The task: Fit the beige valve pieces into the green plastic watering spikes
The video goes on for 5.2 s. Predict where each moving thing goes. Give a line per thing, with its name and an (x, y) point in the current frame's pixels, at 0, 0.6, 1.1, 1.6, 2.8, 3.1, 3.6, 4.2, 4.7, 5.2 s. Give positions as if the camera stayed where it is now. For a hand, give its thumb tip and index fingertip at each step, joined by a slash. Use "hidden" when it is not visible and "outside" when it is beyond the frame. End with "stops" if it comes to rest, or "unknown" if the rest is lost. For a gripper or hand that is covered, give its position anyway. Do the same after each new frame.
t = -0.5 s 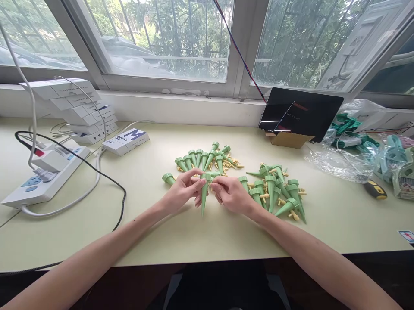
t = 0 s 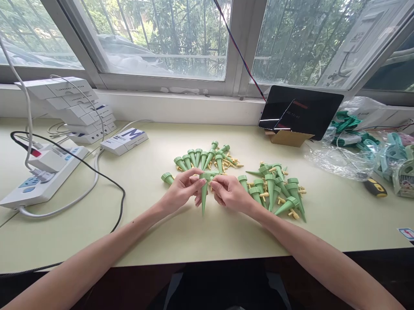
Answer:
green plastic watering spike: (204, 194) (202, 192) (209, 193) (204, 203) stops
beige valve piece: (211, 184) (209, 183) (210, 189) (210, 195) stops
left hand: (206, 182)/(207, 179) (206, 180)/(207, 178) (208, 184)/(208, 185) (207, 192)/(201, 194) (201, 176)/(192, 187) (203, 178)/(193, 190) (203, 178)/(194, 189) (203, 178)/(195, 190) (202, 176)/(204, 175) (202, 177)/(204, 179)
right hand: (211, 183)/(217, 194) (210, 183)/(214, 193) (211, 179)/(220, 191) (214, 178)/(221, 189) (210, 184)/(210, 190) (210, 184)/(210, 191) (210, 184)/(211, 191) (223, 168)/(218, 169) (219, 164)/(217, 166) (217, 163)/(213, 166)

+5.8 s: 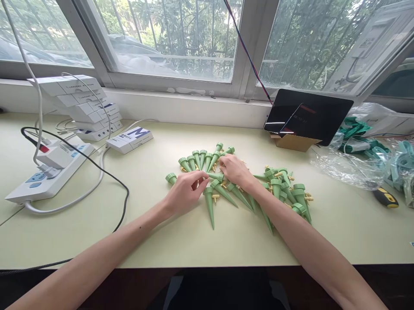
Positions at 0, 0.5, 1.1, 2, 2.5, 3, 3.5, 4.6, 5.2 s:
green plastic watering spike: (210, 205) (210, 205) (210, 206) (211, 195) (211, 194) (211, 195) (211, 196) (210, 192) (210, 189)
beige valve piece: (215, 197) (215, 197) (216, 198) (214, 186) (214, 184) (214, 186) (214, 186) (213, 184) (214, 182)
beige valve piece: hidden (224, 162) (226, 176) (222, 182) stops
left hand: (208, 181)/(208, 184) (211, 184)/(209, 189) (211, 188)/(206, 194) (208, 180)/(203, 188) (208, 180)/(202, 188) (208, 180)/(201, 188) (208, 180)/(202, 190) (206, 180)/(202, 188) (204, 178)/(202, 186)
right hand: (222, 167)/(221, 169) (225, 162)/(224, 165) (228, 174)/(227, 180) (227, 179)/(224, 186) (230, 181)/(228, 189) (226, 185)/(228, 189) (227, 187)/(230, 190) (226, 173)/(225, 175) (224, 171)/(220, 167)

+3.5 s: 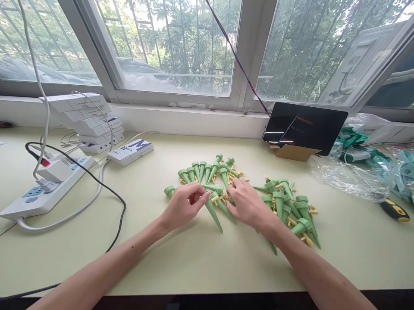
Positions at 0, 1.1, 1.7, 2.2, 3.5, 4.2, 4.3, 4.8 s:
green plastic watering spike: (212, 210) (211, 207) (210, 203) (211, 202) (206, 200) stops
left hand: (209, 193)/(202, 203) (207, 192)/(202, 201) (205, 191)/(202, 199) (205, 190)/(203, 198) (206, 187)/(204, 194) (211, 197)/(210, 193) stops
right hand: (228, 200)/(232, 203) (227, 185)/(226, 188) (225, 183)/(221, 179) (222, 186)/(221, 186) (217, 192)/(217, 196) (216, 193)/(217, 199) (216, 193)/(216, 199) (218, 196)/(215, 196)

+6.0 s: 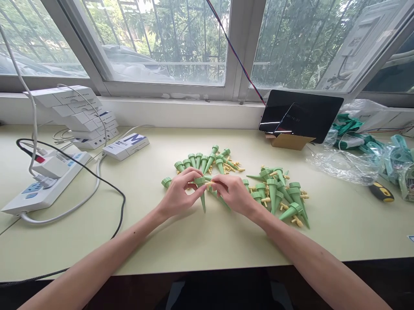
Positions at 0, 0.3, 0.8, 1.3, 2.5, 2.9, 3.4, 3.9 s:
right hand: (213, 183)/(213, 191) (213, 183)/(211, 190) (212, 183)/(215, 193) (212, 184)/(211, 186) (212, 184)/(218, 194) (211, 184)/(211, 188) (211, 185)/(215, 193) (211, 186)/(209, 183)

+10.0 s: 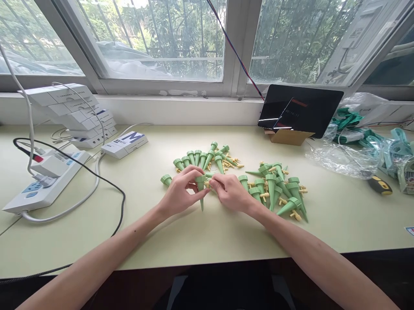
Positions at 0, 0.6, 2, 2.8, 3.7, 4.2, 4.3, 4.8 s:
green plastic watering spike: (201, 189) (201, 191) (191, 191) stops
left hand: (209, 188)/(205, 183) (209, 189)/(205, 181) (204, 174)/(203, 180) (204, 177)/(206, 184) (205, 178)/(207, 186) (206, 178)/(208, 185) (205, 177)/(207, 184) (201, 174)/(202, 179)
right hand: (212, 181)/(221, 190) (212, 181)/(221, 190) (208, 181)/(217, 194) (205, 186)/(202, 188) (204, 187)/(202, 191) (205, 187)/(201, 190) (204, 187)/(201, 189) (205, 186)/(200, 181)

